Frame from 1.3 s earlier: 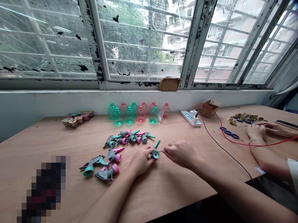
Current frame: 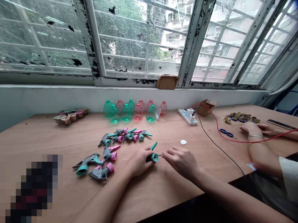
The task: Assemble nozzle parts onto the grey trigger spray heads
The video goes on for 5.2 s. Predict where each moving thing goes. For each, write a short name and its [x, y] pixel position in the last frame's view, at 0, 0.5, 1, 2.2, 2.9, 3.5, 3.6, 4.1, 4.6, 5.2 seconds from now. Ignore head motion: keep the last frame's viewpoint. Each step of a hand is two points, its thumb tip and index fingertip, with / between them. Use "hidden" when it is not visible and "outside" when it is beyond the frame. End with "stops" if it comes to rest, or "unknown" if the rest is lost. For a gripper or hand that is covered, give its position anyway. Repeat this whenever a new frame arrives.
metal tweezers: [162, 155] [163, 159] [163, 160] [163, 161] [191, 141] [178, 134] [171, 134] [157, 141] [158, 139] [158, 137]
grey spray head with teal collar: [152, 157] [153, 159] [153, 161] [154, 160] [155, 161] [156, 162] [155, 160] [96, 152] [98, 155] [98, 155]
grey spray head with teal collar: [104, 140] [104, 140] [104, 140] [104, 140] [104, 140] [104, 140] [104, 140] [104, 140] [105, 138] [130, 146]
small white washer: [155, 158] [156, 159] [155, 161] [156, 161] [184, 142] stops
left hand: [153, 161]/[156, 160] [154, 162]/[154, 164] [155, 164]/[158, 163] [155, 165]/[159, 162] [155, 165]/[158, 164] [154, 165]/[159, 163] [153, 165]/[158, 162] [99, 157]/[96, 159] [103, 141]/[108, 139] unknown
right hand: [165, 156]/[167, 158] [164, 158]/[170, 163] [165, 159]/[169, 166] [162, 160]/[161, 165] [192, 140]/[193, 143] [180, 137]/[178, 139] [174, 138]/[171, 138] [160, 144]/[157, 145] [160, 143]/[158, 145] [161, 141]/[158, 143]

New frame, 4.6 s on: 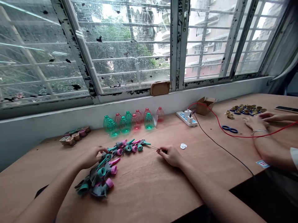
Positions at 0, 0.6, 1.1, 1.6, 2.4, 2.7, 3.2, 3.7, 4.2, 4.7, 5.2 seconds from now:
metal tweezers: [156, 148] [156, 146] [158, 146] [159, 161] [157, 162] [159, 162] [160, 163] [159, 165] [162, 165] stops
grey spray head with teal collar: [104, 154] [129, 159] [151, 163] [150, 164] stops
right hand: [158, 152]/[157, 154] [158, 150]/[157, 152] [161, 148]/[158, 150] [162, 159]/[166, 164] [164, 162]/[165, 166] [162, 161]/[168, 164] [162, 161]/[167, 166] [165, 164]/[169, 170] [163, 164]/[169, 170] [167, 164]/[169, 170] [163, 163]/[172, 171]

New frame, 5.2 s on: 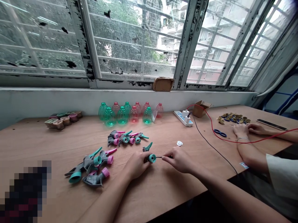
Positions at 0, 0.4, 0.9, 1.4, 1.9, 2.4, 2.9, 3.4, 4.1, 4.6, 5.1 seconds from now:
left hand: [150, 162]/[153, 163] [151, 162]/[153, 164] [150, 162]/[151, 164] [152, 166]/[151, 169] [150, 166]/[150, 169] [152, 165]/[150, 169] [152, 165]/[151, 168] [154, 164]/[154, 168] stops
right hand: [163, 157]/[169, 165] [166, 157]/[168, 161] [164, 158]/[165, 160] [167, 158]/[167, 161] [164, 162]/[168, 167] [165, 161]/[170, 167] [164, 161]/[168, 168] [165, 161]/[170, 169] [164, 162]/[172, 170] [164, 162]/[170, 172] [163, 162]/[170, 172]

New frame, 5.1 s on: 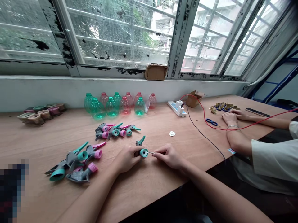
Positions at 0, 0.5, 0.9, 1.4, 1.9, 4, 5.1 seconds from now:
metal tweezers: [152, 153] [151, 153] [156, 148] [178, 131] [150, 132] [146, 134] [145, 145]
grey spray head with teal collar: [142, 152] [143, 152] [143, 151] [143, 151] [133, 143] [78, 143] [78, 143]
grey spray head with pink collar: [102, 134] [102, 134] [102, 134] [102, 134] [102, 134] [99, 129] [137, 148]
small white washer: [144, 153] [145, 153] [152, 147] [172, 133] hidden hidden hidden
left hand: [142, 156]/[143, 159] [146, 156]/[146, 159] [145, 155]/[145, 158] [145, 156]/[144, 158] [131, 148]/[133, 148] [104, 133]/[102, 132] [139, 152]/[141, 152]
right hand: [153, 154]/[160, 163] [151, 154]/[155, 163] [158, 150]/[156, 154] [180, 131]/[184, 135] [152, 134]/[152, 137] [148, 136]/[146, 138] [148, 145]/[153, 149]

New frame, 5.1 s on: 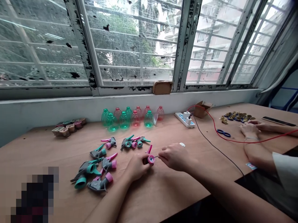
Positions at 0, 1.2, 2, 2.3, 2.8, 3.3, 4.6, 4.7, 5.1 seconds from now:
metal tweezers: [157, 156] [158, 161] [159, 164] [159, 162] [159, 160] [158, 159] [188, 144] [186, 142] [156, 140]
small white washer: [151, 159] [152, 163] [152, 163] [153, 161] [152, 159] [151, 159] [181, 145] stops
left hand: [151, 163]/[154, 163] [151, 166]/[152, 169] [151, 167]/[151, 170] [151, 164]/[152, 167] [153, 163]/[152, 165] [152, 162]/[152, 165] [155, 168]/[155, 169] [154, 168]/[154, 170] [148, 165]/[150, 165]
right hand: [160, 156]/[165, 160] [161, 161]/[165, 165] [160, 165]/[160, 169] [161, 163]/[163, 170] [160, 161]/[162, 170] [159, 160]/[161, 169] [189, 143]/[190, 146] [187, 142]/[189, 145] [158, 141]/[155, 142]

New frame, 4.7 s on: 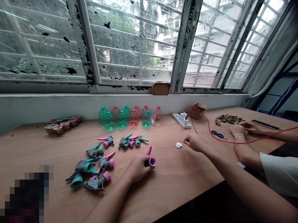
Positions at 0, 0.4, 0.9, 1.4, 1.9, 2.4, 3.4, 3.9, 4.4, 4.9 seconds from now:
metal tweezers: [183, 142] [154, 139] [152, 144] [152, 141] [158, 136] [159, 156] [160, 157] [156, 153] [159, 155] [160, 160]
grey spray head with pink collar: [150, 162] [146, 160] [101, 159] stops
grey spray head with pink collar: [109, 142] [109, 142] [109, 142] [108, 134] [147, 148] [151, 154] [153, 159] stops
left hand: [153, 166]/[152, 168] [147, 163]/[149, 163] [112, 149]/[101, 153] [111, 135]/[106, 137] [150, 148]/[151, 145] [154, 158]/[155, 147] [154, 164]/[159, 158] [153, 163]/[158, 157] [154, 164]/[160, 160] [154, 165]/[160, 161]
right hand: [184, 141]/[186, 144] [156, 140]/[154, 141] [155, 146]/[151, 147] [155, 144]/[152, 146] [160, 139]/[157, 141] [156, 160]/[155, 162] [166, 157]/[168, 161] [164, 157]/[159, 156] [163, 156]/[165, 160] [165, 159]/[168, 164]

